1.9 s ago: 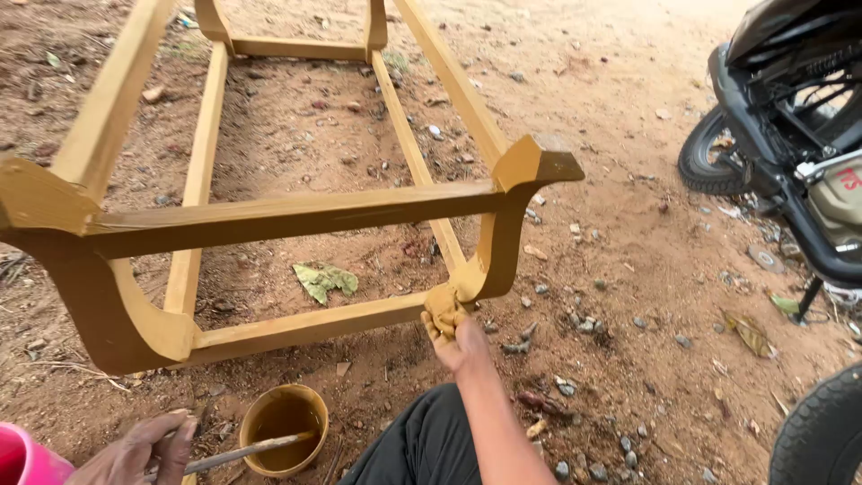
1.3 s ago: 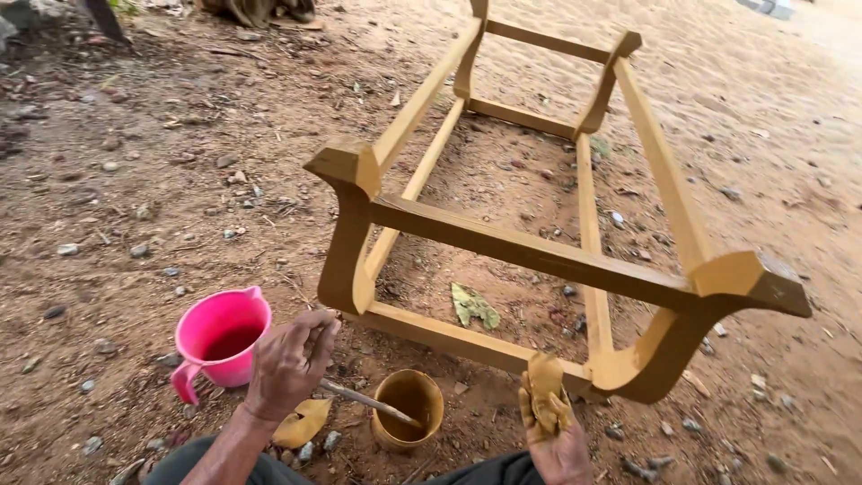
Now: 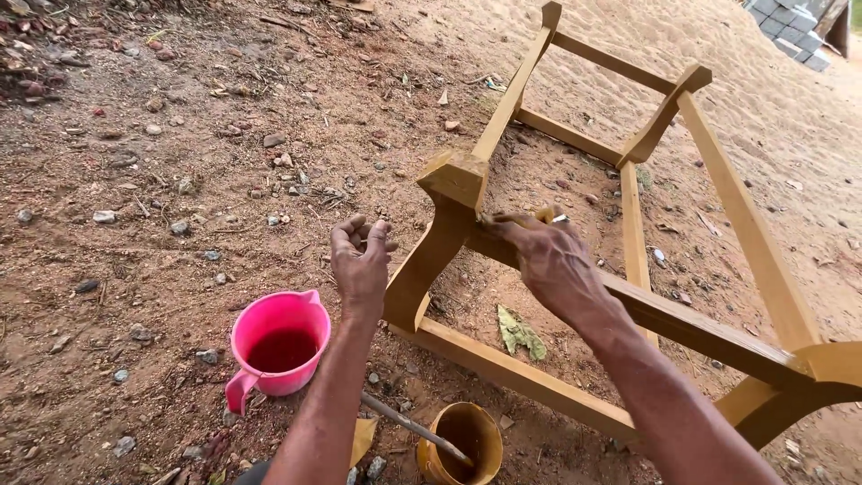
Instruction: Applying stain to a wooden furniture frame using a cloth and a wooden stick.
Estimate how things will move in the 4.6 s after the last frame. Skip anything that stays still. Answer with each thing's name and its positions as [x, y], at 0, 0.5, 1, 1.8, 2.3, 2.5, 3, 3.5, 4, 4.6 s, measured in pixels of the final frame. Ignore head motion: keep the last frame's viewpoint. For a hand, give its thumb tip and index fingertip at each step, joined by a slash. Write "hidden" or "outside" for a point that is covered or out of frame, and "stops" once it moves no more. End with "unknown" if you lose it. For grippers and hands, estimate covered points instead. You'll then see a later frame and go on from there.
stain-soaked yellow cloth: [539, 217] [550, 314] [472, 243] [453, 251] [423, 332] [514, 347] [563, 441] [529, 439] [483, 417] [498, 436]
left hand: [380, 224]/[363, 218] [363, 222]/[351, 217] [350, 215]/[340, 206] [323, 211]/[311, 204] [321, 207]/[310, 200] [317, 207]/[307, 200] [325, 222]/[314, 216] [413, 340]/[402, 327] [428, 333]/[411, 310] [423, 330]/[408, 307]
right hand: [527, 228]/[494, 230] [546, 322]/[523, 298] [477, 271]/[457, 249] [462, 274]/[445, 248] [441, 344]/[421, 335] [509, 365]/[510, 340] [575, 437]/[567, 426] [542, 440]/[533, 416] [488, 426]/[476, 415] [510, 450]/[507, 428]

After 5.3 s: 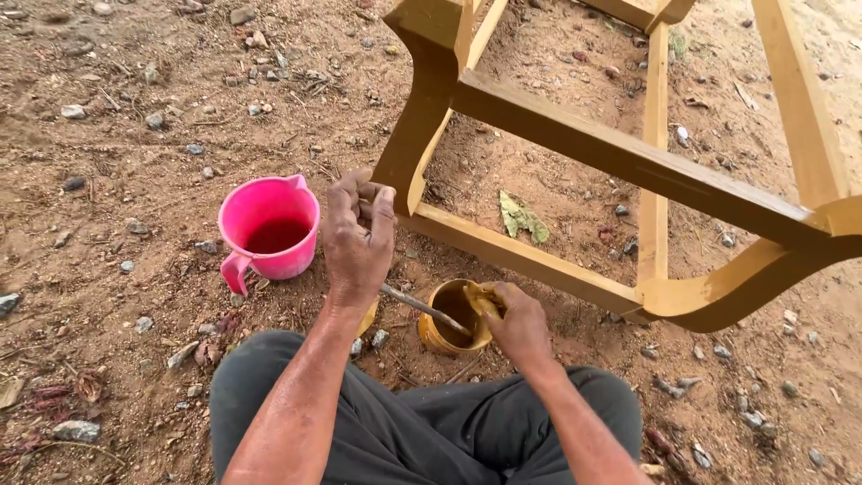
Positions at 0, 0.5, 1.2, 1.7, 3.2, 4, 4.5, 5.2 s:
stain-soaked yellow cloth: [483, 300] [478, 307] [487, 271] [436, 215] [561, 263] [657, 314] [649, 292] [555, 273]
left hand: [387, 194]/[369, 174] [389, 194]/[371, 176] [384, 181]/[364, 165] [377, 173]/[356, 160] [378, 165]/[362, 154] [366, 163]/[357, 154] [371, 166]/[358, 155] [372, 159]/[358, 153]
right hand: [478, 309]/[477, 292] [478, 305]/[474, 293] [485, 261]/[479, 249] [445, 212]/[432, 213] [579, 282]/[551, 263] [661, 301]/[667, 290] [652, 290]/[645, 281] [560, 276]/[551, 267]

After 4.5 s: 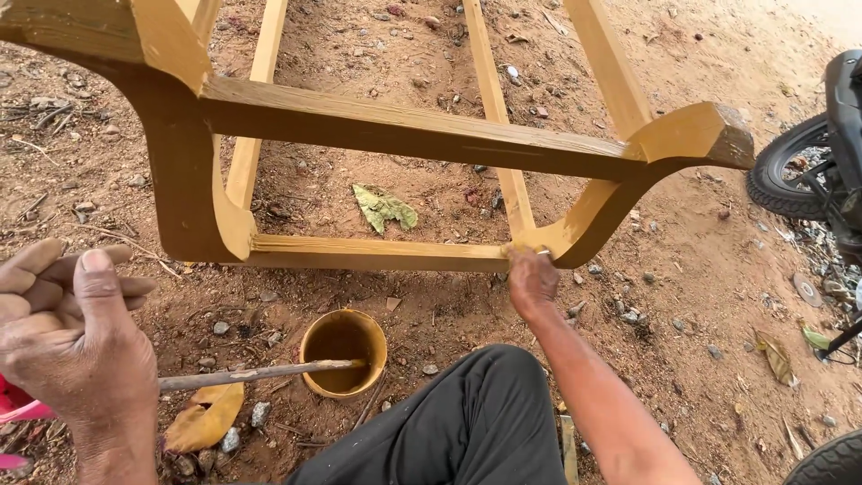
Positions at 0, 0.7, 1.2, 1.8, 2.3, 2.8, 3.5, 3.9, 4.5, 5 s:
stain-soaked yellow cloth: [519, 253] [428, 266] [505, 253] [308, 249] [277, 252] [293, 258] [272, 249] [287, 269] [268, 280] [267, 254]
left hand: [94, 264]/[67, 252] [89, 256]/[58, 254] [78, 260]/[43, 253] [67, 277]/[40, 261] [45, 281]/[22, 266] [40, 283]/[19, 266] [55, 276]/[31, 260] [54, 279]/[30, 263] [62, 271]/[40, 256] [66, 278]/[46, 262]
right hand: [521, 251]/[513, 243] [434, 268]/[423, 260] [504, 249]/[508, 261] [319, 254]/[301, 242] [281, 265]/[278, 257] [296, 262]/[278, 252] [261, 251]/[257, 230] [276, 277]/[272, 254] [259, 286]/[256, 258] [262, 266]/[264, 229]

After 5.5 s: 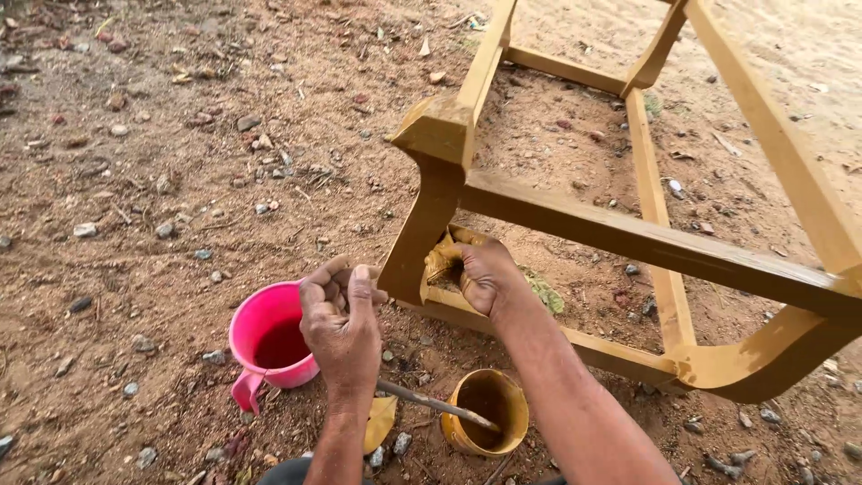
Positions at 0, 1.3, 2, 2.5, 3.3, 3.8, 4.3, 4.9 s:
stain-soaked yellow cloth: [446, 255] [498, 238] [475, 236] [466, 244] [470, 244] [462, 244] [478, 272] [478, 229]
right hand: [440, 247]/[436, 238] [509, 230]/[504, 228] [470, 227]/[470, 225] [459, 243]/[459, 247] [460, 257]/[468, 229] [454, 259]/[463, 225] [477, 270]/[477, 261] [464, 214]/[475, 214]

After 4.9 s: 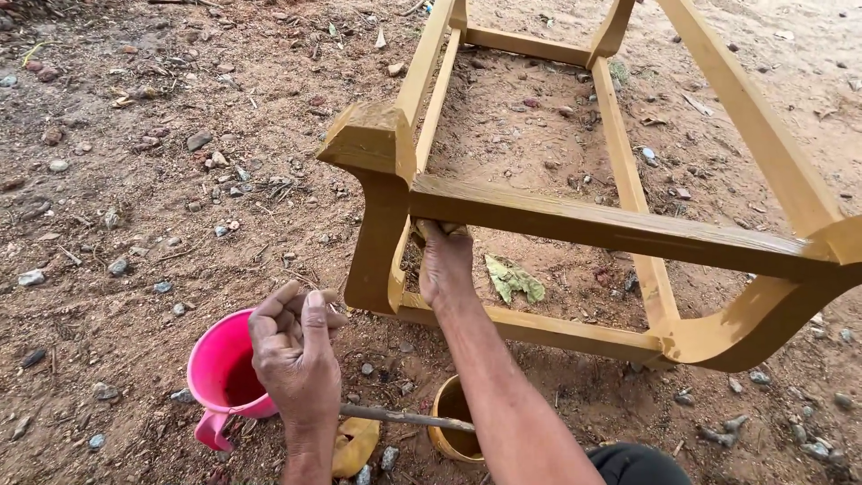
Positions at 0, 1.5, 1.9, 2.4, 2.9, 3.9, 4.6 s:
stain-soaked yellow cloth: [434, 229] [421, 290] [411, 296] [420, 272] [434, 296] [410, 284] [409, 282]
right hand: [417, 215]/[430, 213] [418, 297]/[419, 295] [413, 312]/[415, 288] [424, 269]/[431, 252] [435, 294]/[441, 281] [407, 282]/[412, 289] [403, 261]/[409, 257]

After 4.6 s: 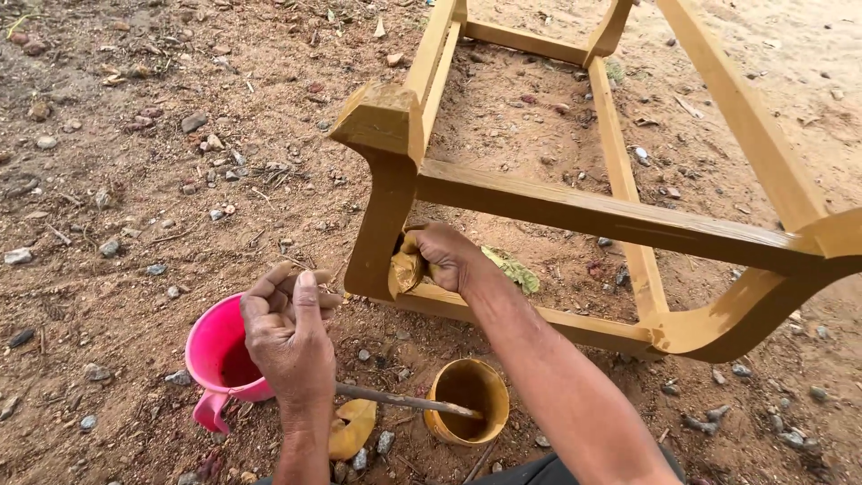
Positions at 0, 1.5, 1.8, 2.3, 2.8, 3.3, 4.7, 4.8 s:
stain-soaked yellow cloth: [408, 267] [425, 260] [418, 276] [425, 256] [401, 275] [400, 282] [396, 282] [397, 268]
right hand: [403, 246]/[409, 242] [434, 270]/[421, 260] [409, 275]/[406, 267] [417, 247]/[414, 243] [408, 292]/[398, 271] [406, 293]/[392, 278] [387, 283]/[385, 274] [385, 263]/[383, 259]

